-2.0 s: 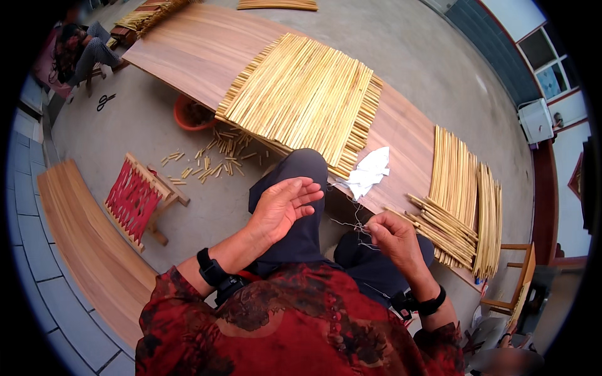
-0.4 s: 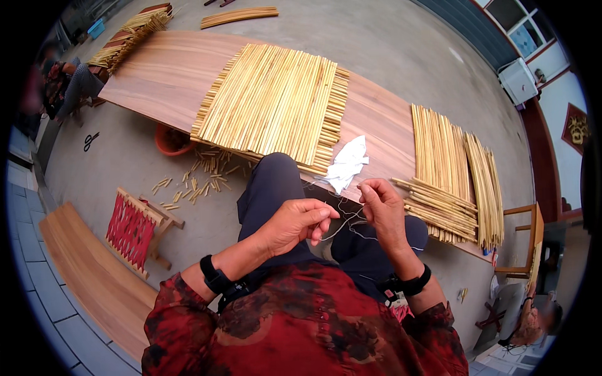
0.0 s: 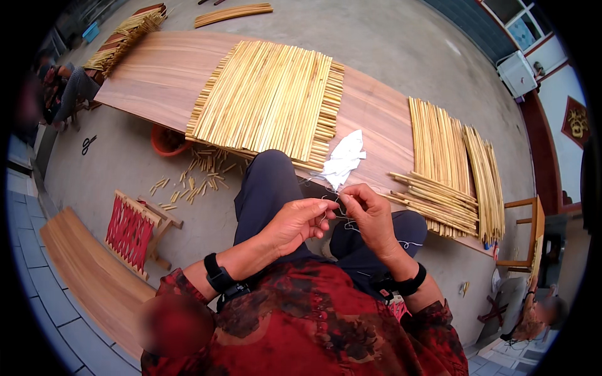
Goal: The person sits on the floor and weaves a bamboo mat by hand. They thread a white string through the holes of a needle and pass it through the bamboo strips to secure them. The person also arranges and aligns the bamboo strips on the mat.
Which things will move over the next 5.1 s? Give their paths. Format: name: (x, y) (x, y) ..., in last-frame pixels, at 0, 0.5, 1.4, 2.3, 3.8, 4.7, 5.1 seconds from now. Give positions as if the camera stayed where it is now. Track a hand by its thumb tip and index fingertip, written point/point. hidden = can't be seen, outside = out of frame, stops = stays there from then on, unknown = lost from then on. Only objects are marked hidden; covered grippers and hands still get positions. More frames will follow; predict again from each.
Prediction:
white string with needle: (342, 212) (328, 209) (336, 205) (315, 214) (319, 213) stops
left hand: (321, 202)/(333, 205) (319, 193)/(331, 195) (327, 199)/(333, 203) (318, 204)/(323, 208) (317, 204)/(322, 211) stops
right hand: (344, 199)/(343, 197) (335, 221)/(334, 214) (344, 208)/(343, 194) (327, 203)/(331, 200) (326, 209)/(328, 203) (330, 203)/(326, 204) (327, 212)/(326, 204)

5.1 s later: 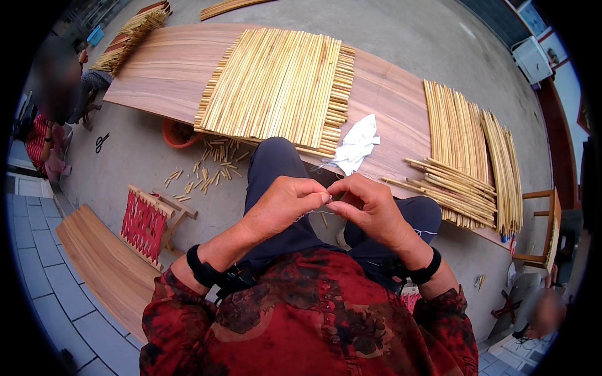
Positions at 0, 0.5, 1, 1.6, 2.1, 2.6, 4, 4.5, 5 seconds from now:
white string with needle: (327, 205) (330, 203) (330, 207) (332, 215) (333, 203) (339, 189) (342, 190) (342, 190) (336, 185)
left hand: (326, 195)/(330, 203) (326, 194)/(331, 201) (328, 205)/(329, 214) (329, 212)/(329, 224) (328, 201)/(329, 212) (316, 189)/(323, 174) (337, 178)/(341, 181) (339, 183)/(339, 184) (333, 180)/(333, 184)
right hand: (334, 202)/(333, 193) (339, 197)/(340, 194) (334, 201)/(334, 199) (336, 208)/(332, 204) (342, 196)/(340, 197) (352, 188)/(353, 187) (354, 181)/(345, 167) (349, 184)/(344, 181) (342, 186)/(339, 182)

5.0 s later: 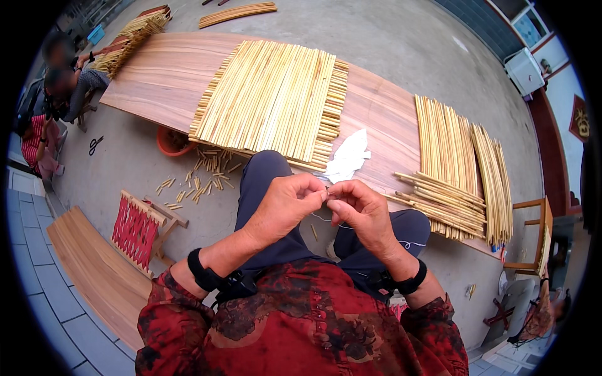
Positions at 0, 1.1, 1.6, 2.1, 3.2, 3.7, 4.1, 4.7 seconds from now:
white string with needle: (327, 198) (328, 207) (371, 222) (318, 189) (291, 205) (288, 210) (281, 207) (321, 226)
left hand: (325, 194)/(324, 197) (282, 202)/(286, 203) (376, 149)/(388, 138) (164, 2)/outside (54, 97)/(57, 96) (46, 116)/(49, 115) (46, 111)/(50, 110) (39, 127)/(43, 124)
right hand: (333, 199)/(330, 195) (491, 138)/(483, 133) (397, 144)/(394, 140) (339, 228)/(331, 198) (419, 247)/(415, 244) (400, 279)/(407, 272) (377, 289)/(377, 288) (484, 285)/(483, 285)

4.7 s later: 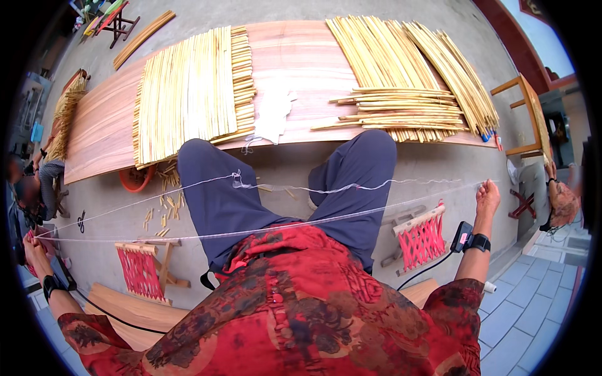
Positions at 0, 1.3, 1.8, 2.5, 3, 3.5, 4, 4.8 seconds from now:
white string with needle: (246, 186) hidden (244, 191) (174, 225) (104, 202) (282, 102) (282, 183) (282, 148)
right hand: (489, 179)/(488, 180) (422, 166)/(422, 157) (373, 168)/(366, 172) (381, 105)/(374, 87) (62, 42)/(64, 51) (381, 110)/(378, 114) (392, 157)/(390, 155) (379, 166)/(376, 169)

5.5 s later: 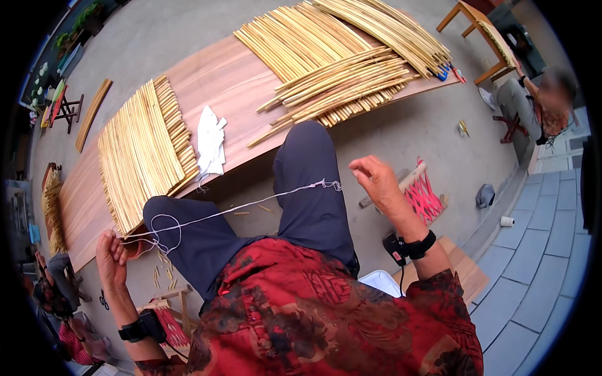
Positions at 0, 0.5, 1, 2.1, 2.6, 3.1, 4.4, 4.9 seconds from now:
white string with needle: (230, 210) (231, 216) (236, 213) (269, 227) (308, 215) (285, 203) (290, 194) (285, 199)
left hand: (107, 232)/(109, 236) (110, 236)/(113, 239) (102, 248)/(105, 250) (148, 207)/(144, 199) (302, 216)/(299, 215) (271, 201)/(270, 206) (271, 199)/(269, 203) (255, 204)/(252, 206)
right hand: (356, 173)/(353, 166) (343, 190)/(345, 184) (382, 171)/(385, 169) (406, 185)/(409, 185) (404, 180)/(407, 180) (375, 191)/(374, 185) (335, 162)/(332, 165) (353, 199)/(350, 188)

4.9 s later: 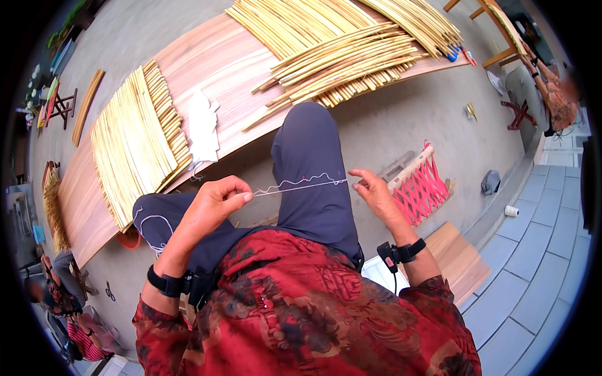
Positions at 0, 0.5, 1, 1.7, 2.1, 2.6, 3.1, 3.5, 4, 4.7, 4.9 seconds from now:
white string with needle: (282, 189) (280, 193) (298, 193) (293, 184) (301, 176) (306, 186) (292, 157) (275, 172) (251, 177) (246, 191) (272, 186)
left hand: (250, 196)/(246, 197) (243, 207)/(240, 205) (242, 215)/(241, 211) (231, 197)/(230, 197) (234, 189)/(233, 190) (288, 173)/(297, 146) (281, 160)/(289, 168) (264, 179)/(273, 187) (153, 221)/(158, 226) (214, 193)/(233, 201) (225, 197)/(250, 218)
right hand: (355, 185)/(353, 173) (348, 183)/(349, 181) (386, 168)/(391, 166) (389, 177)/(392, 174) (403, 170)/(405, 167) (374, 167)/(379, 163) (319, 156)/(310, 137) (335, 107)/(319, 111) (513, 102)/(509, 101) (294, 145)/(289, 155) (404, 73)/(394, 91)

